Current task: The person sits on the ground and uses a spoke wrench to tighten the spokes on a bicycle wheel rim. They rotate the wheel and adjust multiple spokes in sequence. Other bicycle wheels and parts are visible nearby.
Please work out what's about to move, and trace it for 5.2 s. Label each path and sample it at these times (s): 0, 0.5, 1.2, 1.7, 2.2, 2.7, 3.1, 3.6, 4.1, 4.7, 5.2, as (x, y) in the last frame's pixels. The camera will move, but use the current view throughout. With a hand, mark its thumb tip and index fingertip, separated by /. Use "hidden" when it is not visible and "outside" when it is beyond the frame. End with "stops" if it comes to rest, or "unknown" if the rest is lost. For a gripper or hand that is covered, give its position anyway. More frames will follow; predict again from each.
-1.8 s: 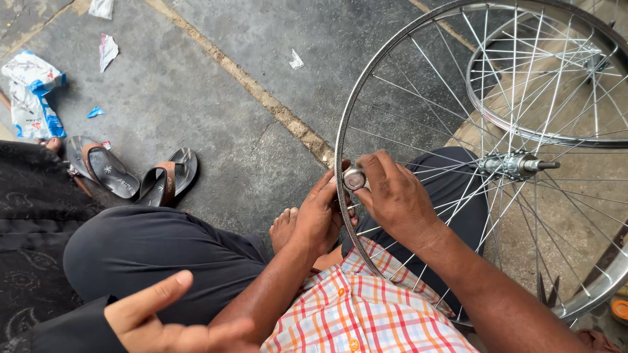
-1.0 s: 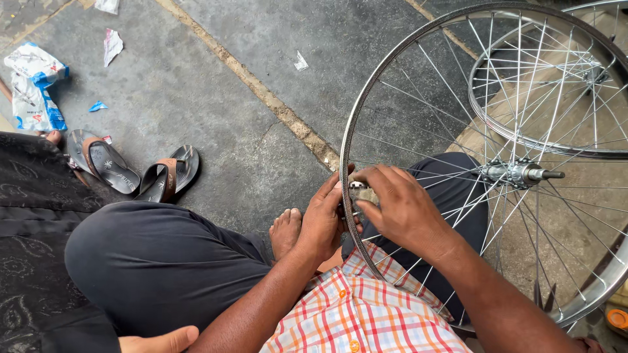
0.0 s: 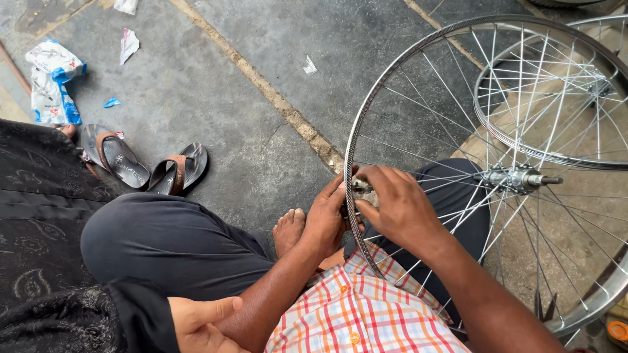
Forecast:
right hand: (359, 200)/(362, 177) (364, 191)/(367, 173) (367, 181)/(365, 168) (367, 179)/(363, 165) (367, 186)/(362, 170) (361, 190)/(363, 173) (361, 197)/(367, 170) (364, 192)/(366, 168) (364, 191)/(369, 170) (366, 193)/(367, 173) (369, 203)/(371, 193)

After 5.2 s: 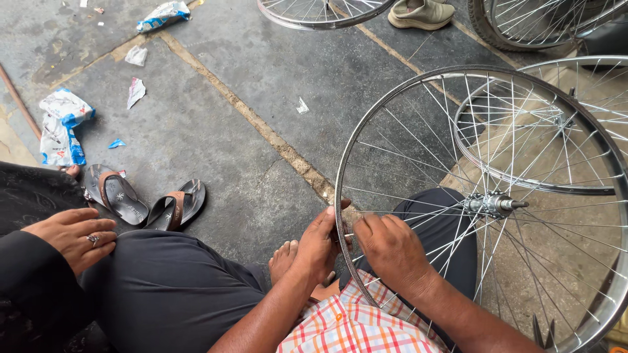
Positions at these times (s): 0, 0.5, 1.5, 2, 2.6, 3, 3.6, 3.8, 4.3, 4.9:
right hand: (359, 235)/(360, 225) (358, 215)/(362, 211) (352, 230)/(356, 213) (351, 229)/(357, 212) (354, 231)/(361, 211) (349, 231)/(356, 212) (353, 233)/(363, 216) (349, 231)/(358, 210) (350, 229)/(358, 210) (355, 228)/(359, 216)

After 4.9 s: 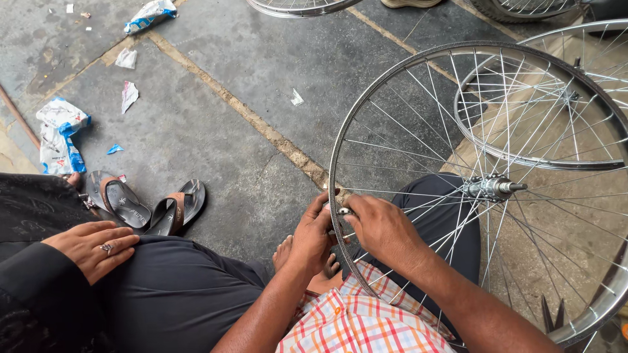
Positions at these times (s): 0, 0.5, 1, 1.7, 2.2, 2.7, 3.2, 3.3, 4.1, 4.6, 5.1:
round metal spoke wrench: (345, 211) (373, 203) (344, 215) (348, 220) (346, 216) (345, 222) (346, 220) (349, 225) (346, 221) stops
right hand: (348, 220)/(352, 208) (369, 223)/(373, 210) (346, 219)/(347, 203) (348, 222)/(350, 200) (345, 227)/(350, 201) (348, 228)/(349, 209) (350, 230)/(351, 207) (350, 237)/(351, 210) (350, 224)/(350, 204) (348, 227)/(351, 207) (347, 232)/(349, 205)

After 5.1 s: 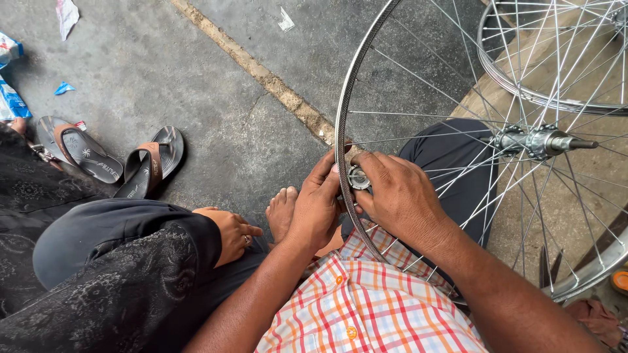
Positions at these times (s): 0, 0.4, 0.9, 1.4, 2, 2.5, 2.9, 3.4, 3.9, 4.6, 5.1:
round metal spoke wrench: (358, 177) (358, 179) (359, 177) (351, 179) (361, 163) (351, 169) (351, 167) (353, 163) (353, 163) (347, 171) (349, 171)
right hand: (355, 192)/(359, 161) (353, 190)/(358, 162) (354, 192)/(359, 162) (356, 190)/(358, 168) (365, 172)/(367, 153) (357, 168)/(352, 153) (355, 180)/(356, 160) stops

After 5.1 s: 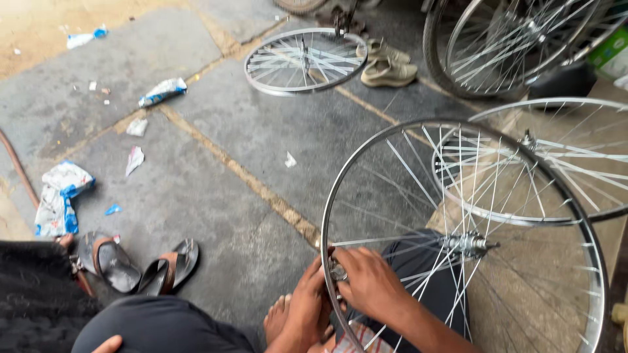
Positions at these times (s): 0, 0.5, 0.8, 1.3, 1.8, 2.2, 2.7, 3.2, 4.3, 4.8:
round metal spoke wrench: (338, 272) (340, 273) (337, 273) (338, 266) (339, 266) (336, 267) (342, 287) (341, 265) stops
right hand: (340, 279)/(339, 259) (340, 283)/(340, 259) (339, 281)/(335, 252) (341, 275)/(340, 253) (341, 281)/(340, 253) (340, 272)/(338, 252) (347, 286)/(346, 271) (343, 257)/(344, 249) (343, 273)/(345, 254) (343, 277)/(346, 254)

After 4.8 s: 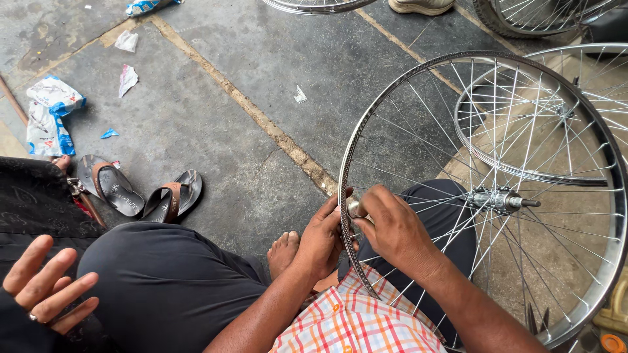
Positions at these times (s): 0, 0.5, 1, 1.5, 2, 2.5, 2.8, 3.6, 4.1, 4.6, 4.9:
round metal spoke wrench: (355, 209) (357, 209) (357, 213) (355, 224) (357, 215) (350, 219) (348, 220) (353, 211) (351, 211) (347, 217) (347, 243)
left hand: (340, 206)/(351, 191) (341, 205)/(351, 190) (340, 204)/(351, 189) (333, 202)/(347, 193) (334, 212)/(343, 197) (334, 214)/(342, 198) (336, 212)/(346, 198) (335, 208)/(346, 194) (335, 220)/(335, 199) (329, 218)/(336, 201) (332, 183)/(339, 179)
right hand: (356, 224)/(362, 201) (357, 226)/(362, 207) (354, 227)/(358, 202) (358, 238)/(359, 222) (361, 222)/(363, 208) (352, 222)/(355, 210) (350, 227)/(353, 206) (353, 226)/(362, 205) (351, 225)/(360, 207) (347, 234)/(352, 209) (351, 252)/(352, 227)

